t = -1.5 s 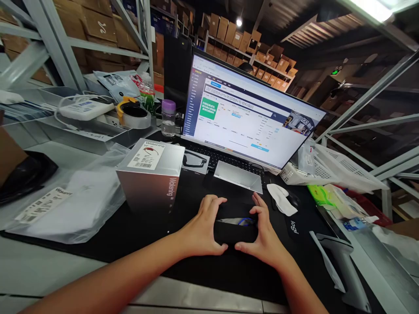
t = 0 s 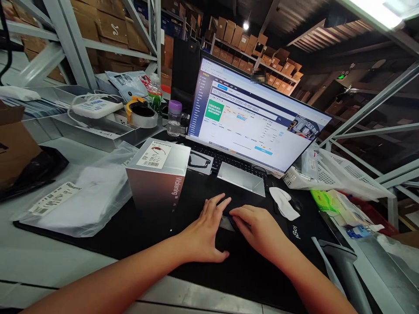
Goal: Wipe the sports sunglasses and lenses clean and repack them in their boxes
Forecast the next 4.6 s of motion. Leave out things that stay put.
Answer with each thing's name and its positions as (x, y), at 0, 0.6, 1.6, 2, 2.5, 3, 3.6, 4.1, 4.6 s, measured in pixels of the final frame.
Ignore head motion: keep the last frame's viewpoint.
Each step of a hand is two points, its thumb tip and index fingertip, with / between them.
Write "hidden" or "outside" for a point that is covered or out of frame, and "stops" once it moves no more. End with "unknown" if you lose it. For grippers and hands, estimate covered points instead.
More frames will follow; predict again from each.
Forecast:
black zippered glasses case: (230, 235) (241, 231) (234, 227) (246, 224) (245, 227) (240, 226) (250, 230) (247, 212) (240, 230)
sports sunglasses with blue arms: (232, 223) (240, 226) hidden hidden hidden hidden hidden hidden hidden
left hand: (224, 252)/(232, 200) (224, 250)/(231, 199) (226, 251)/(233, 203) (221, 232)/(222, 219) (221, 227)/(221, 223) (218, 225)/(218, 217) (254, 222)/(252, 224) (250, 215)/(254, 208) (241, 239)/(240, 215)
right hand: (236, 221)/(228, 219) (256, 252)/(258, 206) (235, 248)/(241, 211) (257, 242)/(258, 206) (254, 243)/(254, 209) (246, 244)/(246, 209) (243, 243)/(244, 210) (243, 229)/(242, 234) (240, 238)/(244, 220)

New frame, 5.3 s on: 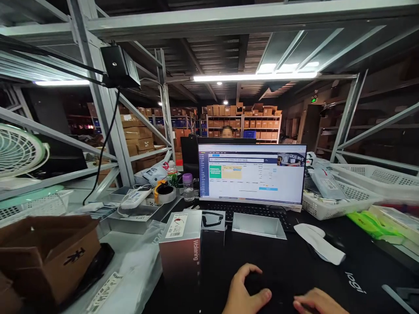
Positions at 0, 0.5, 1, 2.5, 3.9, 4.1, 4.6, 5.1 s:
black zippered glasses case: (272, 290) (272, 291) (252, 275) (280, 263) (274, 271) (279, 288) (292, 253) (327, 202)
silver inner box tray: (259, 226) (259, 226) (259, 226) (259, 226) (259, 226) (259, 226) (259, 226) (266, 235)
left hand: (269, 295)/(260, 276) (271, 303)/(259, 269) outside/(249, 242) (270, 280)/(256, 233) (268, 302)/(261, 243) outside/(273, 255) (301, 282)/(271, 226) (252, 252)/(255, 255)

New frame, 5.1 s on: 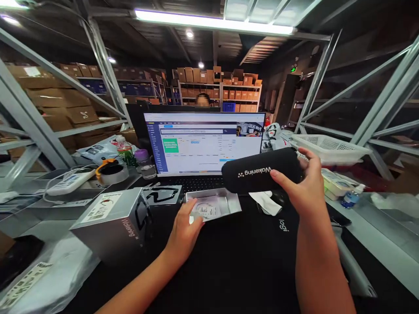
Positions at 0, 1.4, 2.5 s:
black zippered glasses case: (262, 171) (204, 239) hidden
silver inner box tray: (213, 205) (200, 244) hidden
silver sunglasses box with label: (115, 227) (115, 227) (127, 223)
silver box with glasses print: (164, 197) (164, 197) (202, 233)
left hand: (198, 222)/(200, 224) (184, 271)/(185, 253) (91, 225)/(103, 220)
right hand: (269, 172)/(296, 149) (234, 236)/(235, 232) (212, 262)/(230, 256)

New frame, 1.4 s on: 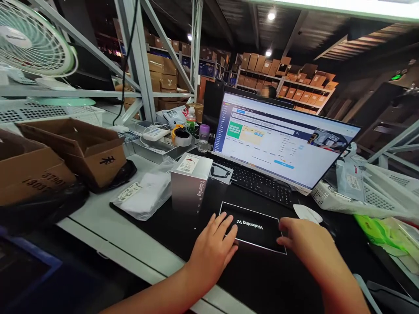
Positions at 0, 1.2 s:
silver box with glasses print: (221, 175) (262, 222)
left hand: (233, 243)/(237, 230) (176, 172)/(181, 171)
right hand: (281, 240)/(283, 237) (269, 253)/(296, 260)

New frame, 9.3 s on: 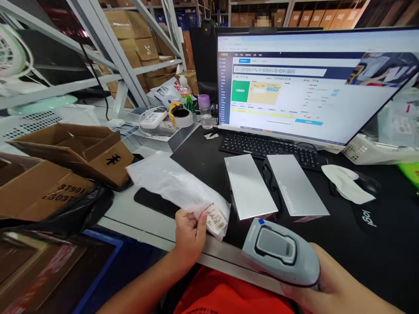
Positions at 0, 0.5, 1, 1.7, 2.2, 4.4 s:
frosted plastic bag with white pouch: (178, 190) (181, 201) (181, 206) (172, 212) (179, 194) (197, 179)
gray barcode scanner: (282, 253) (285, 263) (280, 267) (268, 263) (364, 234) outside
left hand: (205, 213)/(195, 207) (204, 221)/(179, 211) (215, 231)/(210, 220) (218, 243)/(219, 225) (205, 225)/(208, 207) (189, 168)/(183, 160)
right hand: (281, 278)/(268, 241) (285, 303)/(264, 269) (282, 306)/(264, 277) (278, 295)/(266, 287) (357, 253)/(349, 246) (360, 182)/(368, 173)

